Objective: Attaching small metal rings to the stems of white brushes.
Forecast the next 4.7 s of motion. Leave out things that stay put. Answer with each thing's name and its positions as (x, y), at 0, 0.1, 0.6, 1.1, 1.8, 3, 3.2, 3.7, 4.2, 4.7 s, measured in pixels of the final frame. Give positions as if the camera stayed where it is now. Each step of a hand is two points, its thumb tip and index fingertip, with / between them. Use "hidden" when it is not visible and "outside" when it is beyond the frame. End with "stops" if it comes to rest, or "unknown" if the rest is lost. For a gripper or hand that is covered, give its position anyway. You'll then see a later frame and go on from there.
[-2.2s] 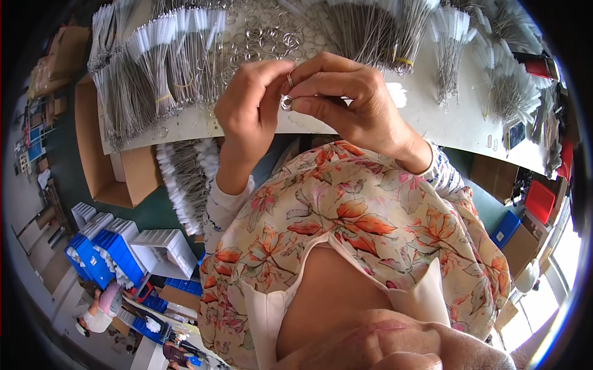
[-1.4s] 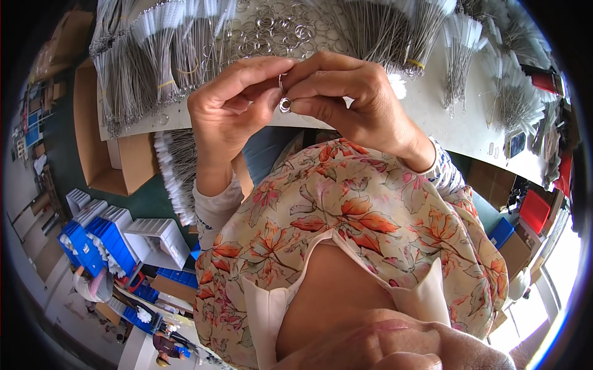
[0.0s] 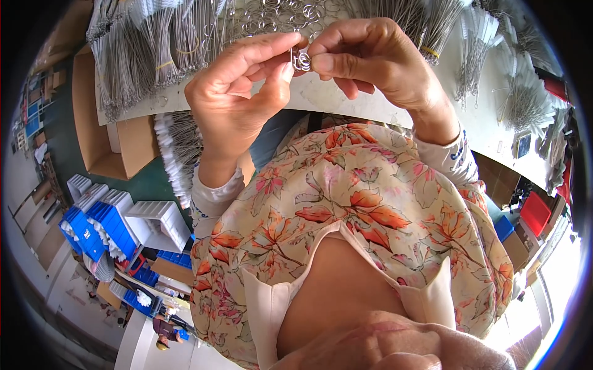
small metal split ring: (292, 58) (294, 60) (300, 57) (287, 63) (287, 61) (275, 103) (274, 101) (257, 106) stops
bunch of white wire-stem brushes: (309, 63) (313, 66) (344, 79) (347, 77) (317, 75) (344, 104) (345, 102) (336, 107) stops
left hand: (286, 65)/(289, 38) (290, 66)/(290, 39) (292, 65)/(295, 36) (283, 57)/(294, 41) (276, 60)/(286, 37) (138, 1)/(138, 3) unknown
right hand: (316, 62)/(313, 65) (319, 63)/(316, 66) (314, 55)/(306, 61) (313, 75)/(309, 69) (309, 64)/(300, 53) (306, 103)/(297, 99) (300, 105)/(294, 100) (332, 6)/(332, 4) (299, 5)/(310, 2) outside

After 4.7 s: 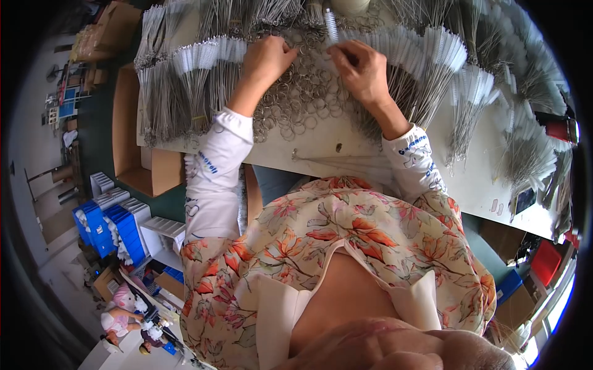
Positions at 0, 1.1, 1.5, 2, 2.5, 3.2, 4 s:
bunch of white wire-stem brushes: (335, 44) (332, 37) (330, 40) (334, 38) (504, 94) (484, 103) (538, 136)
thin white wire-stem brush: hidden (275, 34) (252, 60) (231, 86) (157, 80) (157, 81) (203, 72)
left hand: (298, 51)/(286, 52) (274, 47)/(267, 41) outside (229, 94)/(225, 96) (170, 89)/(167, 89) (166, 91)/(164, 95) (189, 83)/(207, 72)
right hand: (337, 51)/(336, 50) (331, 42)/(325, 42) (329, 43)/(322, 43) (332, 42)/(324, 42) (506, 91)/(497, 88) (485, 106)/(487, 105) (559, 128)/(548, 121)

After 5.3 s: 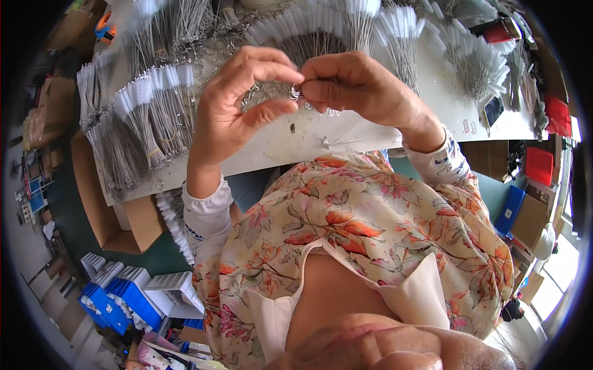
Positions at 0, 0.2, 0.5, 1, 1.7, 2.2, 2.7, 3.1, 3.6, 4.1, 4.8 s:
small metal split ring: (325, 142) (325, 142) (325, 142) (282, 135) (223, 164) (195, 172) (215, 149) (211, 127) (185, 129) (187, 145) (199, 151)
bunch of white wire-stem brushes: (367, 137) (367, 137) (367, 137) (335, 137) (248, 158) (230, 165) (243, 146) (241, 139) (220, 139) (229, 150) (239, 167)
bunch of white wire-stem brushes: (315, 96) (331, 108) (449, 115) (350, 131) (251, 139) (219, 138) (235, 128) (233, 113) (223, 119) (273, 109) (269, 122)
left hand: (304, 120)/(297, 69) (324, 115)/(314, 99) (326, 144)/(311, 138) (282, 134)/(280, 128) (228, 156)/(218, 136) (196, 155)/(186, 133) (140, 161)/(130, 125) (197, 118)/(201, 109) (181, 121)/(190, 103) (193, 140)/(189, 113) (205, 156)/(194, 121)
right hand: (307, 91)/(299, 96) (326, 105)/(318, 119) (443, 112)/(445, 112) (314, 147)/(311, 142) (251, 144)/(248, 150) (218, 138)/(218, 135) (241, 138)/(240, 132) (238, 120)/(233, 114) (225, 126)/(222, 117) (227, 126)/(216, 119) (231, 147)/(218, 141)

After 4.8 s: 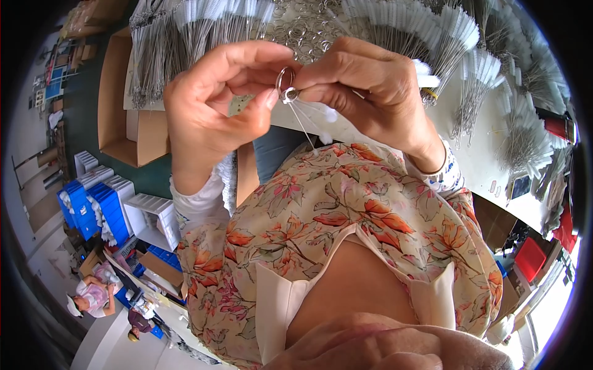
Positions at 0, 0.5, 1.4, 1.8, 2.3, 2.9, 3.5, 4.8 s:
small metal split ring: (285, 81) (285, 71) (285, 66) (278, 74) (250, 76) hidden hidden hidden
bunch of white wire-stem brushes: (309, 118) (303, 85) (315, 101) (296, 101) (272, 104) (211, 144) hidden hidden
bunch of white wire-stem brushes: (361, 92) (358, 78) (308, 80) (304, 76) (273, 77) (211, 141) hidden hidden
left hand: (274, 91)/(282, 51) (281, 75)/(268, 39) (281, 73)/(272, 41) (264, 66)/(269, 58) (221, 65)/(242, 49) (164, 122)/(182, 103) (253, 143)/(250, 139) outside
right hand: (308, 96)/(302, 83) (308, 70)/(301, 58) (309, 74)/(296, 58) (305, 76)/(299, 69) (281, 88)/(274, 79) (221, 124)/(213, 108) (254, 70)/(246, 70) unknown

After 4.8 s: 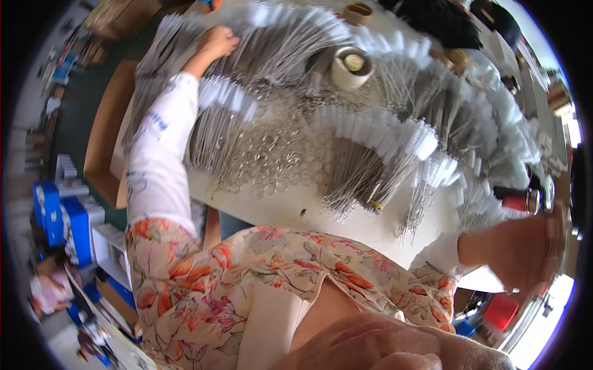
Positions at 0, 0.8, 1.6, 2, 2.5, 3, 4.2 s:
bunch of white wire-stem brushes: hidden (273, 3) (185, 27) (146, 116) (163, 145) (219, 147) (276, 245)
left hand: (239, 38)/(232, 45) (275, 12)/(268, 13) (184, 50)/(201, 43) (148, 137)/(164, 130) (165, 163)/(180, 159) (204, 156)/(217, 150) (265, 251)/(267, 226)
right hand: (520, 187)/(535, 160) (410, 62)/(410, 62) (512, 76)/(507, 76) (483, 129)/(487, 134) (440, 77)/(448, 72) (450, 42)/(441, 44) (275, 238)/(276, 238)

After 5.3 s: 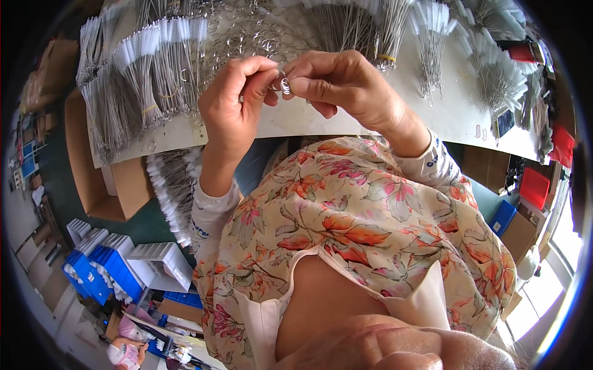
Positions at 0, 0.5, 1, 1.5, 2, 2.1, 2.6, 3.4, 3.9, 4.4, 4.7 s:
bunch of white wire-stem brushes: (301, 88) (353, 88) (263, 91) (270, 94) (269, 112) (268, 106) (263, 102) (281, 99) (280, 102) (283, 102) (318, 105)
small metal split ring: (280, 76) (257, 99) (252, 102) (255, 107) (244, 105) (245, 103) (247, 104) (260, 100) (265, 101) stops
left hand: (274, 72)/(271, 62) (258, 106)/(260, 82) (246, 97)/(236, 72) (250, 101)/(246, 79) (247, 112)/(236, 87) (243, 108)/(234, 86) (247, 106)/(238, 84) (256, 109)/(251, 84) (259, 109)/(256, 83) (263, 107)/(259, 83) (259, 107)/(263, 85)
right hand: (295, 83)/(288, 87) (286, 118)/(275, 112) (260, 93)/(253, 95) (269, 92)/(264, 94) (266, 113)/(264, 114) (266, 110)/(265, 109) (262, 102)/(258, 99) (278, 107)/(273, 98) (280, 98)/(275, 94) (285, 104)/(279, 97) (282, 109)/(274, 102)

